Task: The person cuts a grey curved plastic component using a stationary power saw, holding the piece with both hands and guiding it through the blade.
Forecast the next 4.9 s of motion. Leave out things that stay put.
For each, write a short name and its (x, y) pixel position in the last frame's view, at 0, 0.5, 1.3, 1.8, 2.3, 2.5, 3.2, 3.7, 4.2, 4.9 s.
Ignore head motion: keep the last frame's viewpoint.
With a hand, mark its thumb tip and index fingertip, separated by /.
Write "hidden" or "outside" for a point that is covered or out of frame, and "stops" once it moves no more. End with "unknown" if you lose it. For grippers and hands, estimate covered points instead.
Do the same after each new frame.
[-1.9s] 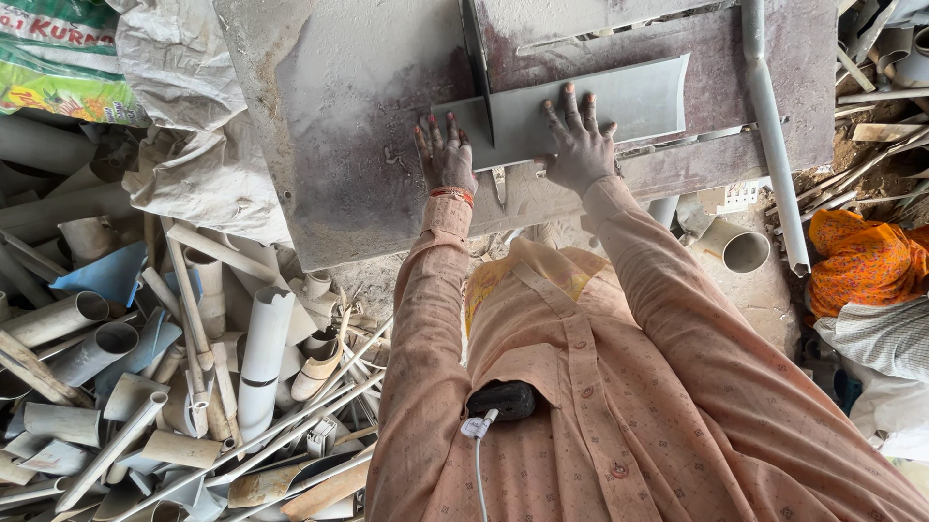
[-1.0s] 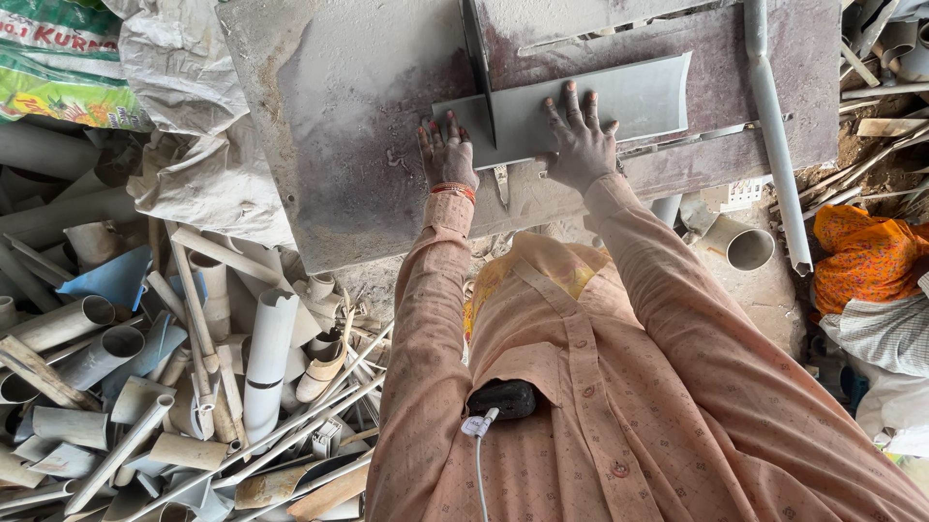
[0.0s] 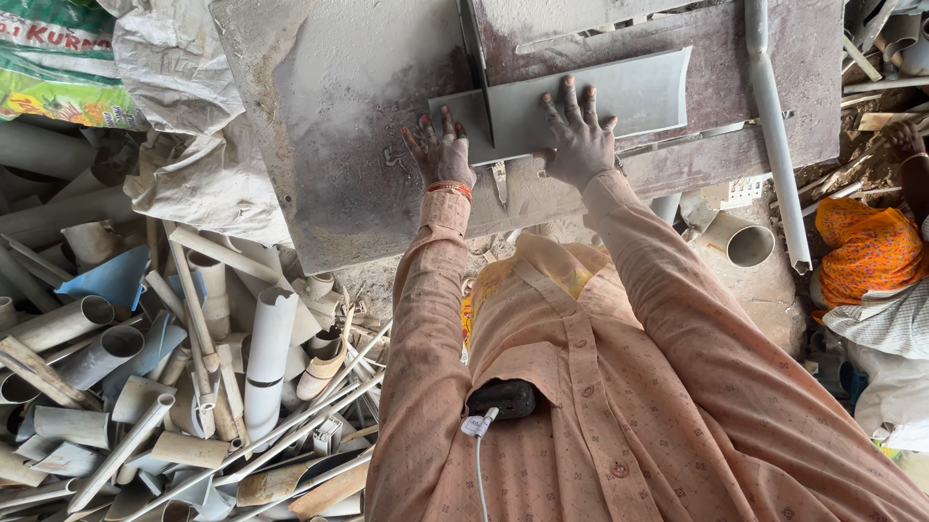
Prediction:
long grey curved plastic piece: (581, 103) (581, 103) (581, 101) (585, 102) (585, 100) (584, 98) (583, 98) (584, 96) (596, 78) (594, 80)
left hand: (466, 169)/(459, 126) (470, 171)/(460, 130) (466, 169)/(461, 129) (464, 167)/(459, 126) (467, 166)/(458, 121) (467, 167)/(457, 122) (467, 166)/(455, 120) (467, 166)/(455, 119) (464, 160)/(457, 111) (446, 160)/(450, 141)
right hand: (537, 157)/(544, 97) (536, 156)/(543, 97) (537, 155)/(544, 96) (535, 155)/(544, 95) (533, 154)/(542, 94) (534, 153)/(542, 93) (534, 151)/(539, 91) (533, 152)/(539, 90) (527, 111)/(557, 50) (573, 113)/(542, 74)

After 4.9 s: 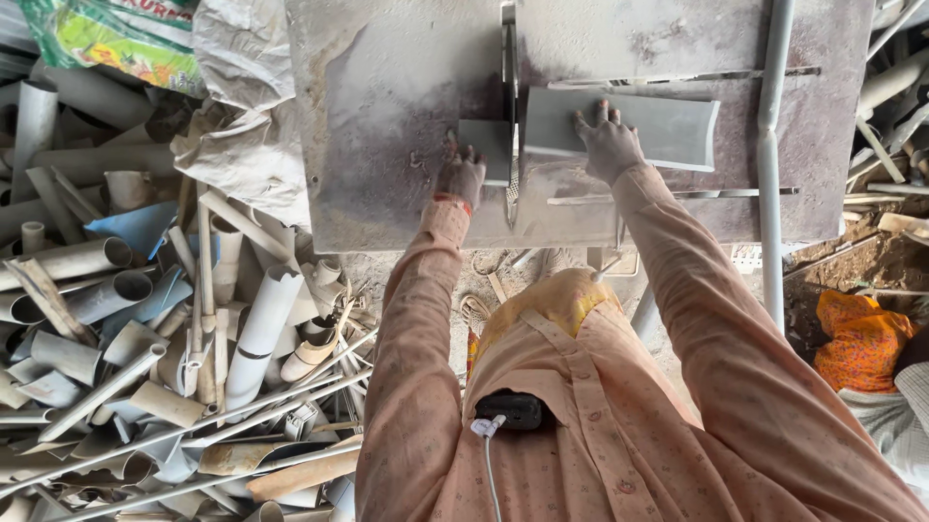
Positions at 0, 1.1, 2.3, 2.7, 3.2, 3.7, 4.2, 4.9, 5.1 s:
long grey curved plastic piece: (621, 128) (626, 234) (608, 240) (616, 211) (588, 210) (569, 207) (569, 196) (568, 190) (567, 188)
left hand: (473, 174)/(479, 158) outside outside outside (390, 339)/(374, 324) (504, 238)/(497, 195) (505, 232)/(501, 192) stops
right hand: (598, 153)/(575, 113) (602, 260)/(579, 229) (593, 259)/(561, 228) (599, 236)/(571, 204) (562, 240)/(545, 215) (554, 247)/(555, 189) (557, 237)/(555, 181) stops

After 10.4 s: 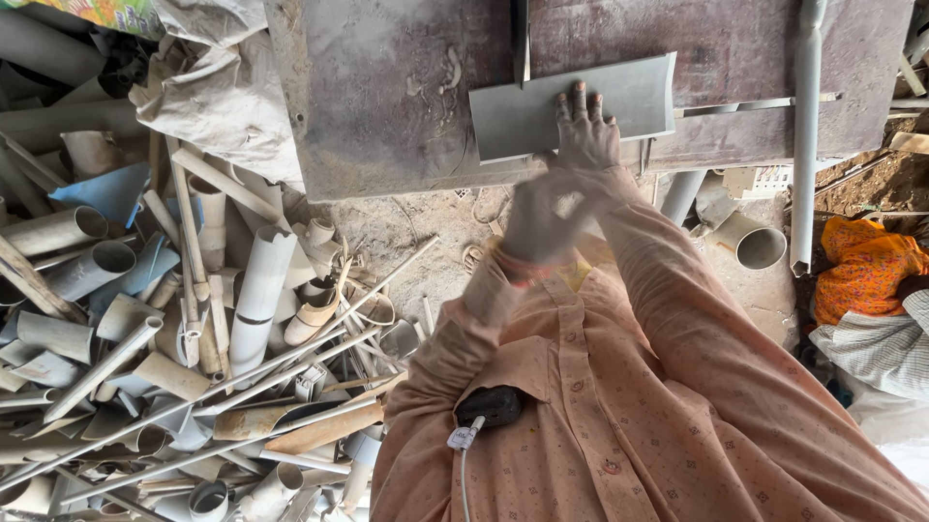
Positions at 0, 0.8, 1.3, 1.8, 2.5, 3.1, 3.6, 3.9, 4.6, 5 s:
left hand: (602, 197)/(603, 198) outside/(687, 507) outside/(695, 515) (596, 506)/(551, 488) (516, 183)/(467, 105) (487, 134)/(478, 91) (503, 171)/(472, 87) (502, 116)/(476, 80) (497, 119)/(490, 72) (503, 111)/(481, 72)
right hand: (540, 157)/(564, 91) (543, 164)/(565, 101) (545, 161)/(566, 99) (545, 163)/(567, 96) (542, 165)/(562, 96) (573, 161)/(583, 77) (575, 171)/(582, 102) (574, 165)/(584, 100) (570, 170)/(578, 96) (567, 172)/(576, 95)

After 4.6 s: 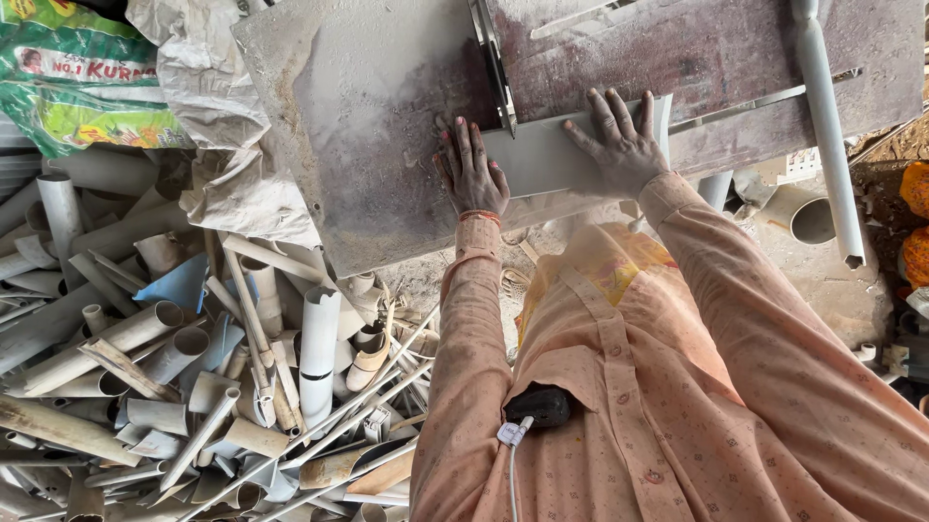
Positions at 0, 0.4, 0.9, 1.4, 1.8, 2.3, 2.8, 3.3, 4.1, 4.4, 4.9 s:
left hand: (489, 161)/(472, 121) (494, 150)/(465, 120) (471, 136)/(434, 121) (467, 137)/(436, 119) (467, 138)/(435, 120) (466, 137)/(436, 119) (466, 138)/(436, 122) (467, 141)/(450, 129) stops

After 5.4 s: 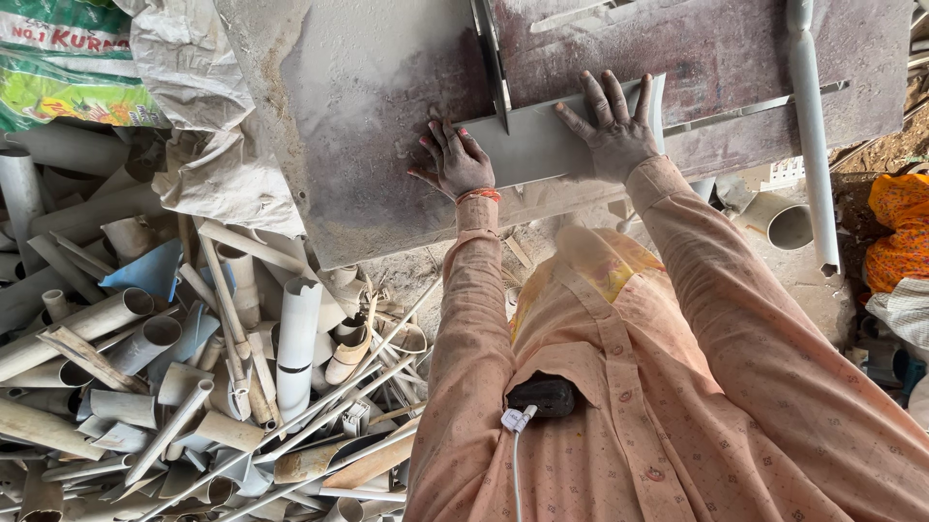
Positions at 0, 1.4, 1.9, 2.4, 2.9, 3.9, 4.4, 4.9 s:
left hand: (462, 129)/(444, 117) (463, 128)/(446, 114) (463, 128)/(446, 113) (463, 125)/(446, 112) (463, 125)/(447, 111) (464, 120)/(448, 108) (498, 184)/(483, 149) (498, 181)/(485, 142)
right hand: (563, 185)/(555, 106) (561, 183)/(556, 102) (563, 181)/(556, 101) (564, 182)/(556, 101) (564, 180)/(556, 100) (563, 181)/(563, 112) (555, 176)/(568, 123) (556, 165)/(568, 112)

